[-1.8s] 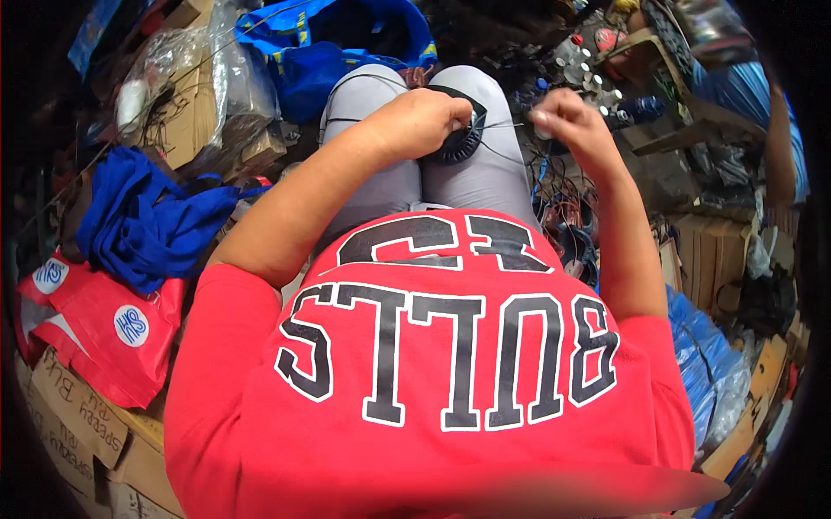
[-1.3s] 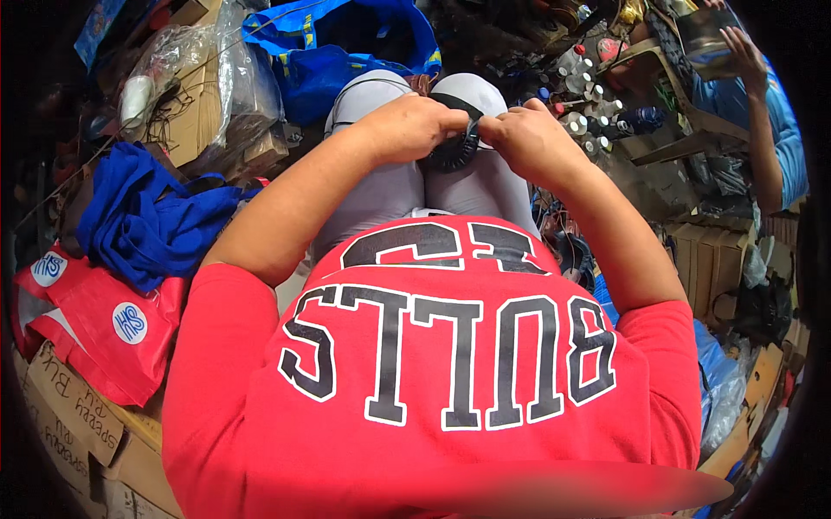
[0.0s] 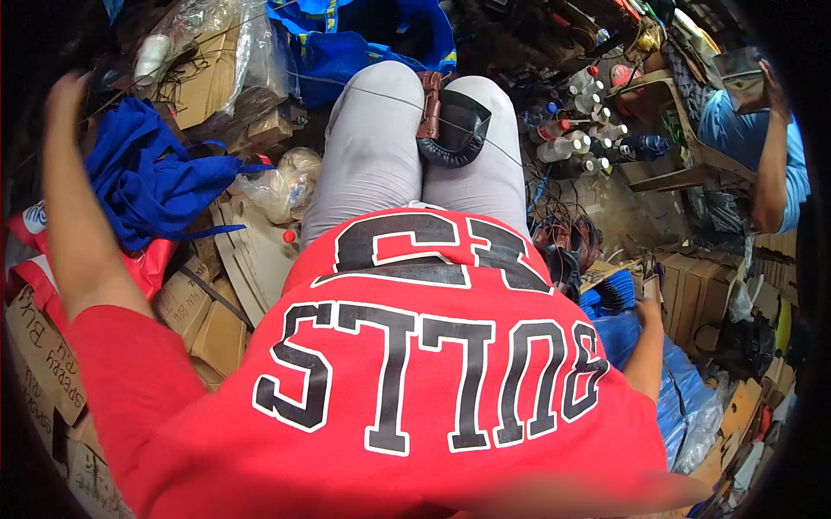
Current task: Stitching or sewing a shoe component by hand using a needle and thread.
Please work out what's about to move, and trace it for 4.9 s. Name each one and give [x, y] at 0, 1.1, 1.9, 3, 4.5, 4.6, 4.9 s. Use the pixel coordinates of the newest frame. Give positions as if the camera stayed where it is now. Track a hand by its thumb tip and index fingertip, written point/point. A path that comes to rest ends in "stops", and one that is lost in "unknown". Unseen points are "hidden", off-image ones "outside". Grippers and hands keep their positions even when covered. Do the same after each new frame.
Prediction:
long black thread: [390, 99] [367, 83] [361, 87] [437, 107] [502, 158] [502, 157] [363, 78]
steel sewing needle: hidden [490, 145] [460, 132] hidden [479, 135] stops
right hand: [635, 293]/[635, 290] [499, 158]/[493, 147] [505, 134]/[496, 138] [560, 155]/[555, 142] [513, 152]/[505, 144] stops

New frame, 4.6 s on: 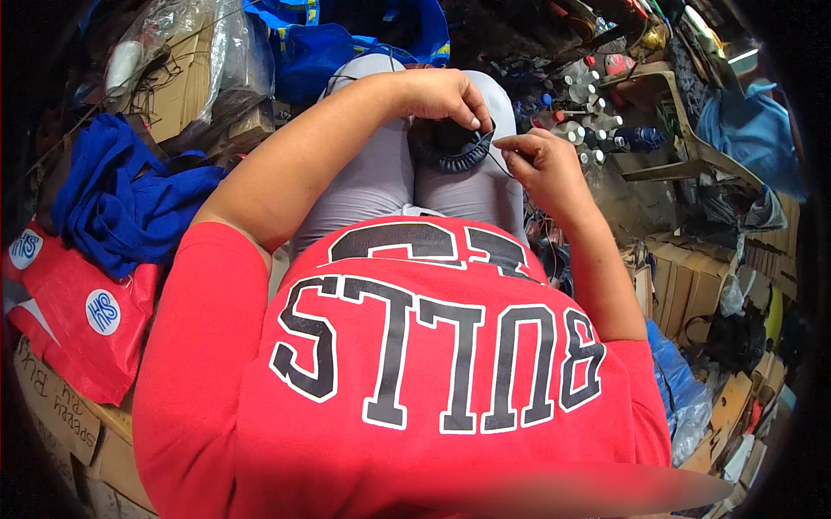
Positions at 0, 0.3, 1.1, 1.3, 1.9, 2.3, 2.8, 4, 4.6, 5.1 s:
long black thread: [499, 161] [349, 75] [358, 81] [356, 79] [361, 81] [358, 79] [364, 74] [362, 76] [511, 171] [365, 95]
left hand: [476, 131]/[488, 129] [478, 134]/[489, 131] [431, 138]/[444, 137] [438, 133]/[451, 125] [448, 135]/[464, 133] [444, 138]/[463, 131] [466, 137]/[463, 129] [429, 134]/[428, 131] [414, 150]/[406, 156] [80, 78]/[77, 74]
right hand: [510, 157]/[502, 148] [510, 156]/[498, 143] [497, 172]/[486, 151] [497, 173]/[487, 150] [513, 161]/[487, 143] [496, 159]/[485, 142] [485, 145]/[488, 144] [506, 152]/[496, 146] [582, 133]/[556, 144] [618, 270]/[623, 260]

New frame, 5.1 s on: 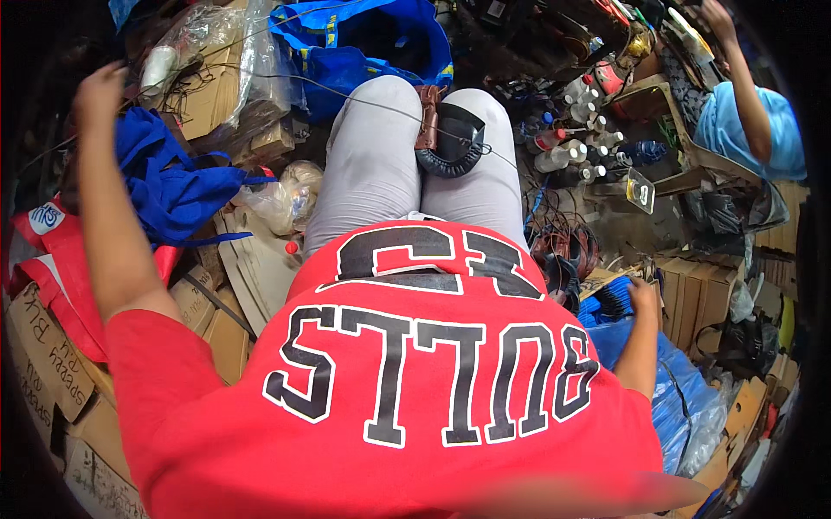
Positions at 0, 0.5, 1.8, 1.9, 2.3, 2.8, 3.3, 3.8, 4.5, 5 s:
black leather shoe upper: [453, 139] [453, 139] [452, 150] [451, 151] [447, 157] [448, 153] [453, 139] [453, 139] [446, 144] [462, 141]
long black thread: [377, 105] [445, 137] [368, 93] [368, 94] [367, 96] [365, 99] [490, 142] [500, 154] [353, 110] [359, 114]
steel sewing needle: hidden hidden [480, 155] [478, 155] [475, 148] [472, 140] hidden hidden hidden hidden
left hand: [120, 69]/[116, 66] [379, 122]/[368, 131] [464, 149]/[479, 145] [461, 153]/[478, 148] [456, 156]/[475, 157] [467, 147]/[476, 142] [419, 99]/[405, 106] [392, 51]/[398, 83] [422, 178]/[427, 160] [446, 185]/[452, 169]
right hand: [624, 281]/[629, 272] [522, 159]/[528, 175] [493, 166]/[486, 155] [494, 167]/[487, 157] [500, 156]/[482, 155] [486, 161]/[483, 153] [540, 108]/[527, 117] [564, 153]/[545, 167] [459, 159]/[478, 160] [490, 148]/[497, 160]

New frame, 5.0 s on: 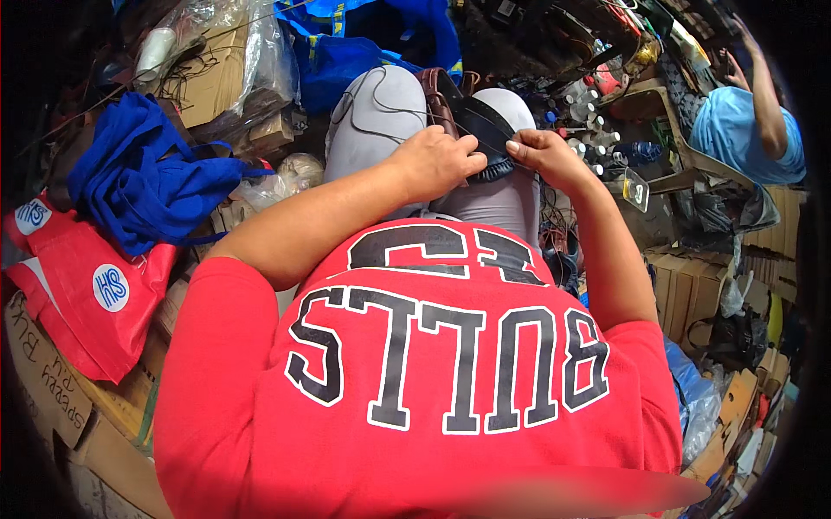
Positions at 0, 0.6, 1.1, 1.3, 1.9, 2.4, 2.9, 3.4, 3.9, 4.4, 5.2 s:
long black thread: [374, 106] [383, 89] [518, 166] [514, 166] [381, 81] [378, 83] [383, 87] [381, 94] stops
steel sewing needle: hidden hidden [495, 147] [493, 147] hidden hidden hidden [475, 154] [484, 146] stops
steel sewing needle: hidden hidden [516, 154] [510, 154] [503, 153] [499, 151] [497, 148] stops
left hand: [462, 182]/[469, 167] [506, 140]/[507, 131] [497, 142]/[502, 141] [492, 143]/[503, 142] [495, 145]/[504, 144] [490, 147]/[503, 144] [449, 125]/[480, 120] [453, 149]/[462, 143] [457, 139]/[471, 136] [466, 144]/[481, 145] [463, 146]/[484, 144]
right hand: [505, 147]/[512, 159] [509, 166]/[524, 180] [534, 172]/[527, 158] [529, 170]/[520, 160] [521, 170]/[514, 158] [512, 164]/[506, 158] [513, 174]/[507, 157] [512, 182]/[503, 160] [527, 179]/[504, 158] [531, 175]/[504, 157] [511, 172]/[502, 156]

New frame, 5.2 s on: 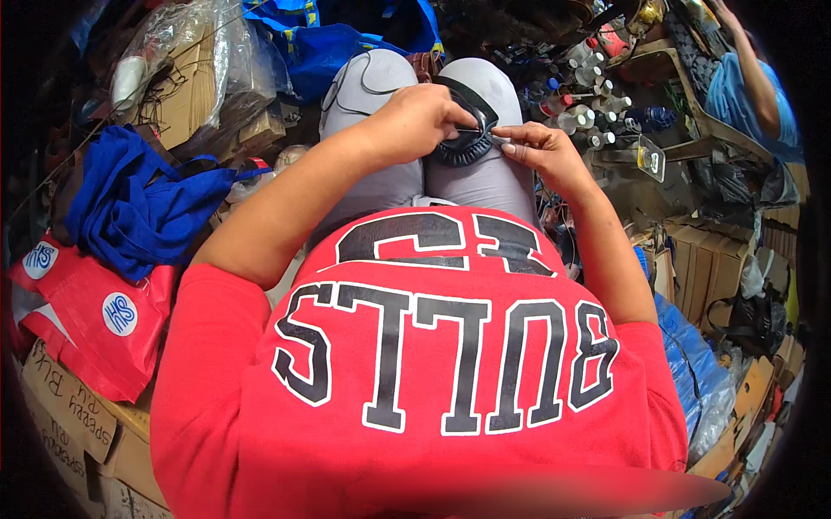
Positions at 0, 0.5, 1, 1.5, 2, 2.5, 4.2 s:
long black thread: [357, 84] [360, 87] [368, 82] [362, 80] [412, 90] [366, 91] [378, 88]
steel sewing needle: [473, 130] [494, 133] [513, 137] hidden hidden hidden hidden
steel sewing needle: [484, 125] hidden hidden hidden hidden [339, 7] hidden
left hand: [449, 128]/[472, 124] [477, 131]/[478, 125] [461, 127]/[462, 124] [467, 127]/[464, 124] [371, 105]/[376, 101] outside [62, 101]/[54, 102]
right hand: [505, 151]/[494, 134] [495, 136]/[494, 132] [511, 148]/[513, 145] [543, 121]/[545, 114] [527, 153]/[526, 150] [517, 141]/[511, 141] [662, 268]/[664, 267]

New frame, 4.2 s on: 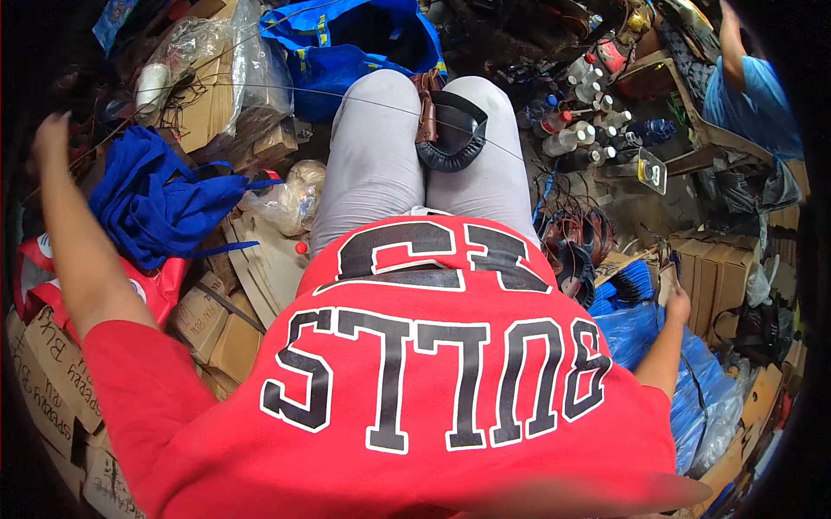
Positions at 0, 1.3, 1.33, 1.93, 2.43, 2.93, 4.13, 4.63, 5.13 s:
black leather shoe upper: [453, 131] [452, 146] [452, 147] [448, 151] [451, 137] [451, 137] [462, 148] [455, 145] [454, 146]
long black thread: [377, 103] [363, 89] [363, 90] [364, 95] [451, 119] [510, 129] [366, 94] [501, 156] [500, 157]
steel sewing needle: hidden hidden hidden hidden hidden [574, 109] hidden [494, 139] [492, 142]
left hand: [89, 96]/[81, 96] [465, 146]/[478, 142] [465, 147]/[479, 143] [467, 147]/[477, 137] [396, 107]/[400, 94] [428, 62]/[452, 99] [487, 137]/[480, 124] [474, 129]/[485, 127] [473, 131]/[485, 129]
right hand: [665, 280]/[668, 279] [501, 160]/[490, 152] [502, 160]/[490, 153] [486, 156]/[482, 147] [512, 121]/[516, 125] [561, 100]/[534, 98] [507, 159]/[525, 171] [513, 153]/[506, 145] [512, 151]/[503, 144]

